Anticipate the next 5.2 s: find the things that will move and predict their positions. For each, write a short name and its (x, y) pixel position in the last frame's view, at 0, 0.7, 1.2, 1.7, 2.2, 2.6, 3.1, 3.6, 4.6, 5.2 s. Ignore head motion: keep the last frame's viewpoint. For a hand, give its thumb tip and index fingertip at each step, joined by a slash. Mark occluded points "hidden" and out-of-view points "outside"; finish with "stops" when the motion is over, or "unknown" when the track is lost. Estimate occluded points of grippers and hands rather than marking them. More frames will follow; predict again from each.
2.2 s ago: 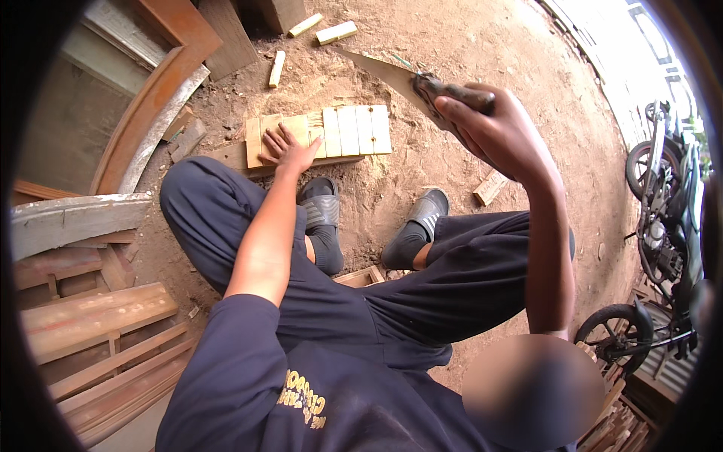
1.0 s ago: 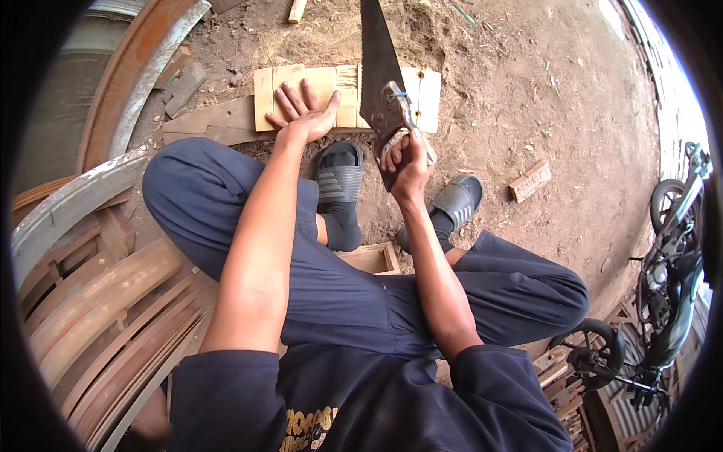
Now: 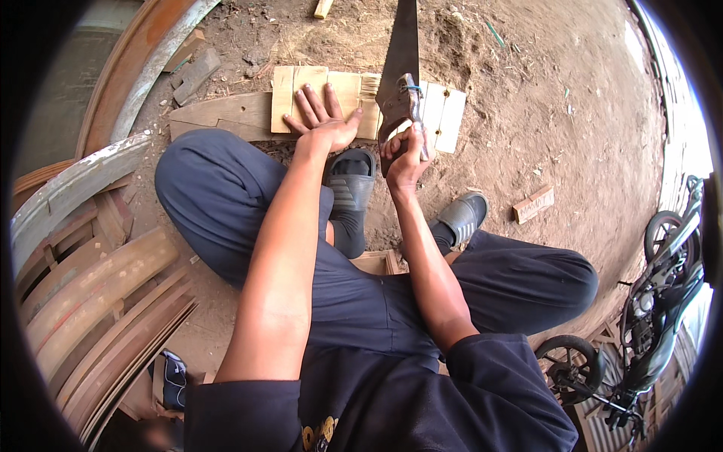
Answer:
hand saw with dark handle: (403, 84) (414, 63) (401, 88) (398, 85) (396, 77) (397, 73) (387, 73) (393, 72) (397, 72) (402, 71)
right hand: (414, 124)/(404, 132) (425, 99)/(415, 113) (419, 125)/(410, 138) (410, 124)/(404, 139) (410, 117)/(404, 128) (403, 113)/(395, 125) (403, 115)/(396, 126) (407, 114)/(400, 127) stops

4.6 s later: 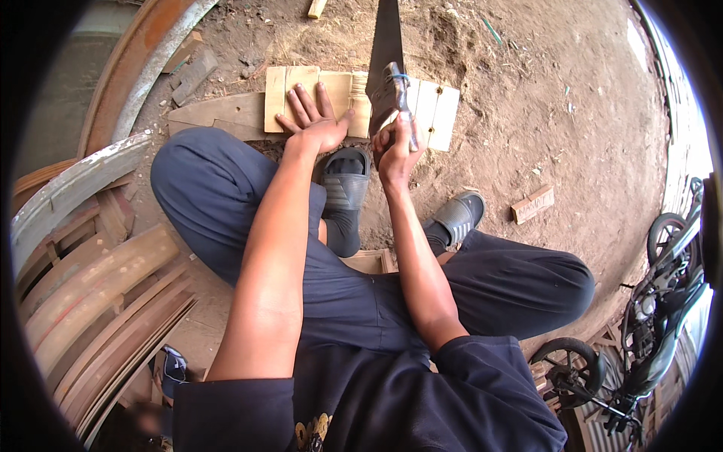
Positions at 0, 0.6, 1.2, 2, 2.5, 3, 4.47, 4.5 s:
hand saw with dark handle: (389, 70) (394, 69) (398, 64) (386, 55) (389, 54) (389, 55) (402, 44) (397, 46)
right hand: (401, 113)/(394, 126) (403, 113)/(395, 125) (409, 104)/(398, 112) (403, 85)/(397, 97) (400, 85)/(392, 99) (397, 89)/(387, 101) stops

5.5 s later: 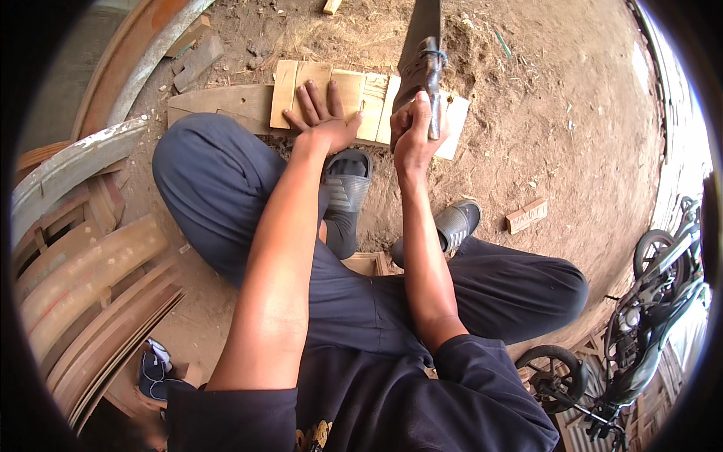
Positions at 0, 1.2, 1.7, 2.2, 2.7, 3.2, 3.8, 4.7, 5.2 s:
hand saw with dark handle: (425, 54) (408, 59) (416, 60) (413, 64) (400, 67) (405, 74) (400, 72) (398, 76) (415, 76)
right hand: (418, 94)/(409, 110) (412, 93)/(403, 107) (409, 98)/(399, 113) (408, 109)/(401, 123) (407, 106)/(400, 122) (399, 117)/(392, 126) (400, 113)/(396, 127) (400, 117)/(400, 132) (410, 120)/(407, 137)

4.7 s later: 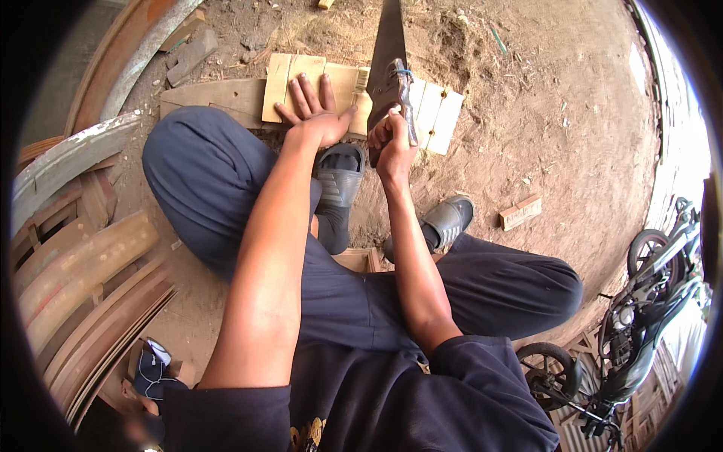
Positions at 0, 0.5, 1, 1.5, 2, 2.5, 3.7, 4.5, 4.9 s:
hand saw with dark handle: (391, 69) (409, 70) (396, 72) (405, 75) (404, 72) (396, 76) (519, 178) (505, 205) (498, 189)
right hand: (393, 110)/(393, 126) (403, 113)/(399, 130) (410, 113)/(404, 130) (414, 114)/(406, 131) (419, 110)/(411, 128) (413, 111)/(406, 128) (514, 178)/(510, 193) (498, 232)/(490, 249) (475, 224)/(467, 242)

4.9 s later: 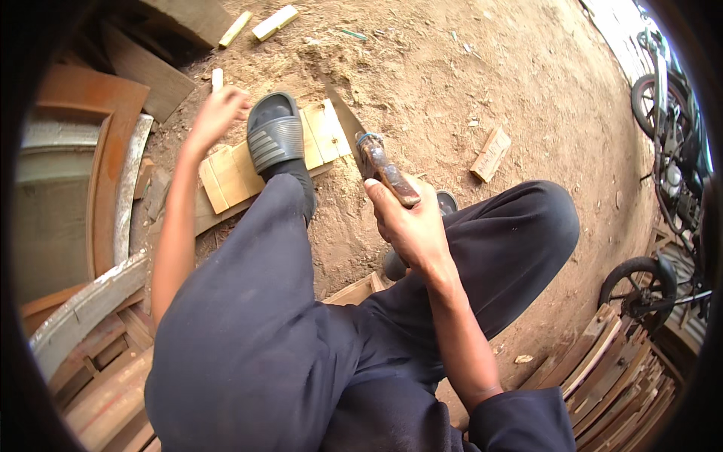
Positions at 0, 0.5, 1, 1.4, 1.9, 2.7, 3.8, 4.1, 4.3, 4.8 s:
hand saw with dark handle: (367, 142) (382, 161) (389, 222) (400, 259) (417, 282) (399, 264) (406, 280) (411, 296) (386, 219) (394, 265)
left hand: (243, 92)/(244, 96) (309, 141)/(289, 119) (315, 144)/(294, 115) (314, 145)/(293, 122) (319, 145)/(298, 124) (314, 146)/(295, 118) (312, 140)/(293, 116) (312, 148)/(293, 118) (327, 147)/(309, 118) (318, 145)/(300, 115)
right hand: (370, 186)/(381, 207) (384, 215)/(396, 232) (397, 285)/(412, 300) (406, 315)/(418, 326) (414, 334)/(425, 344) (394, 317)/(406, 328) (403, 333)/(410, 338) (408, 346)/(415, 353) (391, 282)/(403, 291) (395, 314)/(406, 324)

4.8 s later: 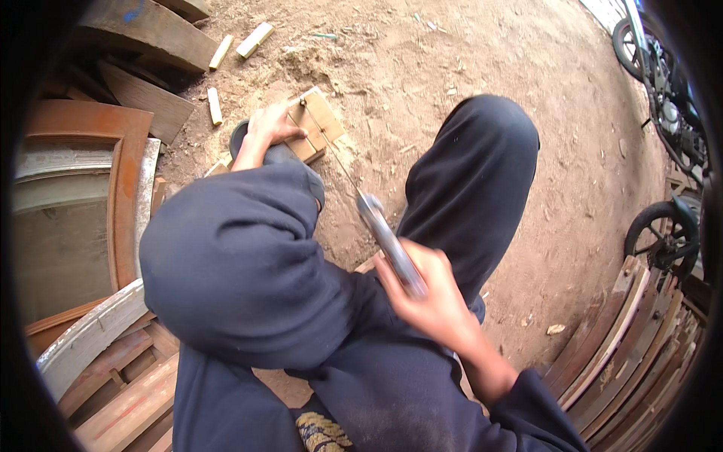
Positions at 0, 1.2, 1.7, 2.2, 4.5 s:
hand saw with dark handle: (368, 206) (390, 218) (361, 184) (355, 181) (379, 195)
left hand: (301, 134)/(282, 113) (297, 137)/(277, 111) (291, 128)/(273, 101) (298, 129)/(284, 99) unknown
right hand: (378, 256)/(393, 266) (398, 273)/(410, 282) (375, 240)/(390, 252) (366, 238)/(385, 255) (385, 246)/(400, 262)

